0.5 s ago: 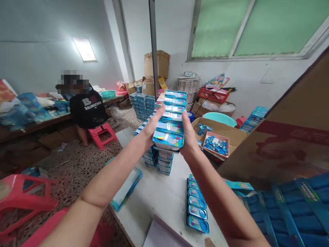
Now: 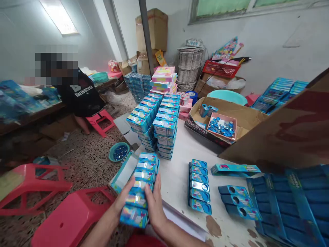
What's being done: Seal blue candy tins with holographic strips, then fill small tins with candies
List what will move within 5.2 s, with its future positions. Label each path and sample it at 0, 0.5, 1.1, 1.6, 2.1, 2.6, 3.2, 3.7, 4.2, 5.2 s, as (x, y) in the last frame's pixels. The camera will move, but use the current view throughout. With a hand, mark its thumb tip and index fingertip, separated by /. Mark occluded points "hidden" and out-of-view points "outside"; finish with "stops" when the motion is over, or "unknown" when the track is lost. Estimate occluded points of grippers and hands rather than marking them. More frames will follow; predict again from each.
tray of blue candy tins: (141, 189) (157, 174) (160, 173) stops
tray of blue candy tins: (199, 187) (199, 187) (199, 187) (199, 187) (199, 187) (199, 187) (196, 181) (194, 191) (196, 188) (198, 191)
holographic sticker sheet: hidden hidden (185, 227) (181, 228) (181, 225) (185, 216) (185, 216) (185, 216) (185, 216) (182, 222)
holographic strip: hidden hidden hidden hidden hidden (237, 190) (203, 156) (214, 171) (211, 176) (238, 213)
left hand: (138, 176)/(148, 173) (154, 166)/(155, 164) (192, 229)/(189, 223) (192, 224)/(191, 227) (190, 221)/(191, 225) (197, 208)/(188, 195) (182, 201)/(182, 196) (169, 189)/(175, 191) (178, 165)/(176, 163) (180, 217)/(179, 220)

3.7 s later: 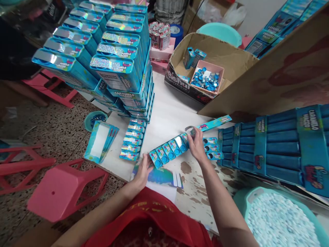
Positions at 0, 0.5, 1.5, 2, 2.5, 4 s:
holographic strip: (189, 129) (186, 133) (205, 161) (174, 167) (169, 170) (171, 166)
left hand: (144, 152)/(152, 152) (153, 128)/(151, 127) (157, 170)/(156, 173) (172, 168)/(173, 168) (163, 171)/(160, 175) (160, 179)/(160, 176)
right hand: (188, 134)/(191, 125) (189, 139)/(189, 133) (209, 169)/(212, 166) (183, 172)/(183, 171) (174, 170)/(174, 170) (172, 179)/(176, 172)

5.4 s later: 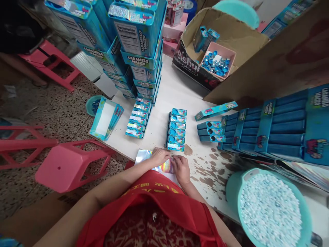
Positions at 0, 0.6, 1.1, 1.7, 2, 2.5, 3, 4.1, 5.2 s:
holographic sticker sheet: (157, 161) (158, 160) (158, 161) (161, 163) (164, 153) (164, 153) (164, 153) (164, 153) (160, 163)
holographic strip: hidden hidden hidden (182, 158) (177, 148) (174, 144) (171, 138) stops
left hand: (169, 156)/(169, 159) (171, 156)/(170, 159) (169, 154)/(170, 156) (178, 158)/(180, 154) (175, 147)/(178, 147) (173, 147)/(170, 147) (166, 139)/(166, 135) (166, 138)/(167, 136) (164, 158)/(164, 157)
right hand: (173, 160)/(173, 156) (174, 157)/(172, 158) (173, 161)/(170, 158) (187, 159)/(188, 162) (182, 147)/(183, 151) (176, 143)/(177, 146) (177, 137)/(177, 140) (178, 138)/(179, 140) (182, 155)/(182, 153)

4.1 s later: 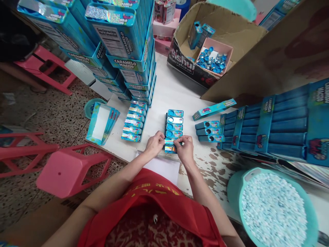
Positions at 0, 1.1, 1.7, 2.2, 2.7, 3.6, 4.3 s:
holographic sticker sheet: (159, 156) (156, 168) (152, 168) (153, 167) (154, 165) (157, 164) (157, 164)
holographic strip: hidden hidden hidden hidden hidden (167, 150) (170, 136)
left hand: (162, 140)/(164, 138) (162, 161)/(162, 159) (161, 157)/(161, 161) (161, 157)/(161, 161) (161, 156)/(161, 160) (163, 151)/(162, 151) (165, 138)/(166, 133)
right hand: (175, 140)/(176, 142) (180, 157)/(180, 155) (166, 166)/(165, 159) (167, 166)/(165, 159) (168, 169)/(165, 162) (172, 151)/(175, 154) (174, 136)/(177, 138)

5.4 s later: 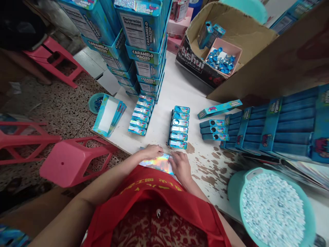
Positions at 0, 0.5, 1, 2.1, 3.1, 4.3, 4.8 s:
holographic sticker sheet: (159, 161) (159, 159) (163, 151) (163, 151) (163, 151) (159, 158) (165, 149)
holographic strip: hidden hidden (173, 139) (180, 126) (179, 122) stops
left hand: (163, 155)/(163, 157) (164, 151)/(164, 154) (171, 139)/(170, 138) (178, 127)/(175, 127) (168, 126)/(168, 129) (158, 150)/(162, 151) (172, 140)/(172, 141)
right hand: (171, 157)/(169, 154) (170, 158)/(171, 161) (180, 137)/(183, 140) (186, 125)/(189, 128) (186, 120)/(190, 121) (168, 157)/(167, 159) (178, 138)/(179, 140)

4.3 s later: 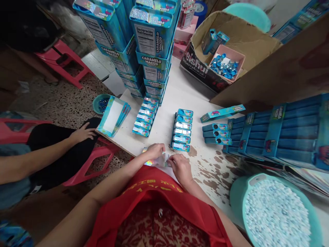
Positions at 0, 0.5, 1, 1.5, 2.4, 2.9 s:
holographic sticker sheet: (161, 159) (169, 150) (169, 150) (169, 150) (161, 162) (160, 163)
holographic strip: hidden (179, 142) (183, 116) (182, 116) stops
left hand: (161, 151)/(164, 152) (175, 142)/(175, 143) (176, 115)/(178, 114) (174, 127)/(178, 121) (156, 151)/(157, 154) (162, 144)/(166, 145)
right hand: (170, 158)/(169, 161) (181, 139)/(182, 142) (186, 116)/(187, 117) (185, 116)/(192, 115) (162, 160)/(161, 155) (170, 149)/(172, 153)

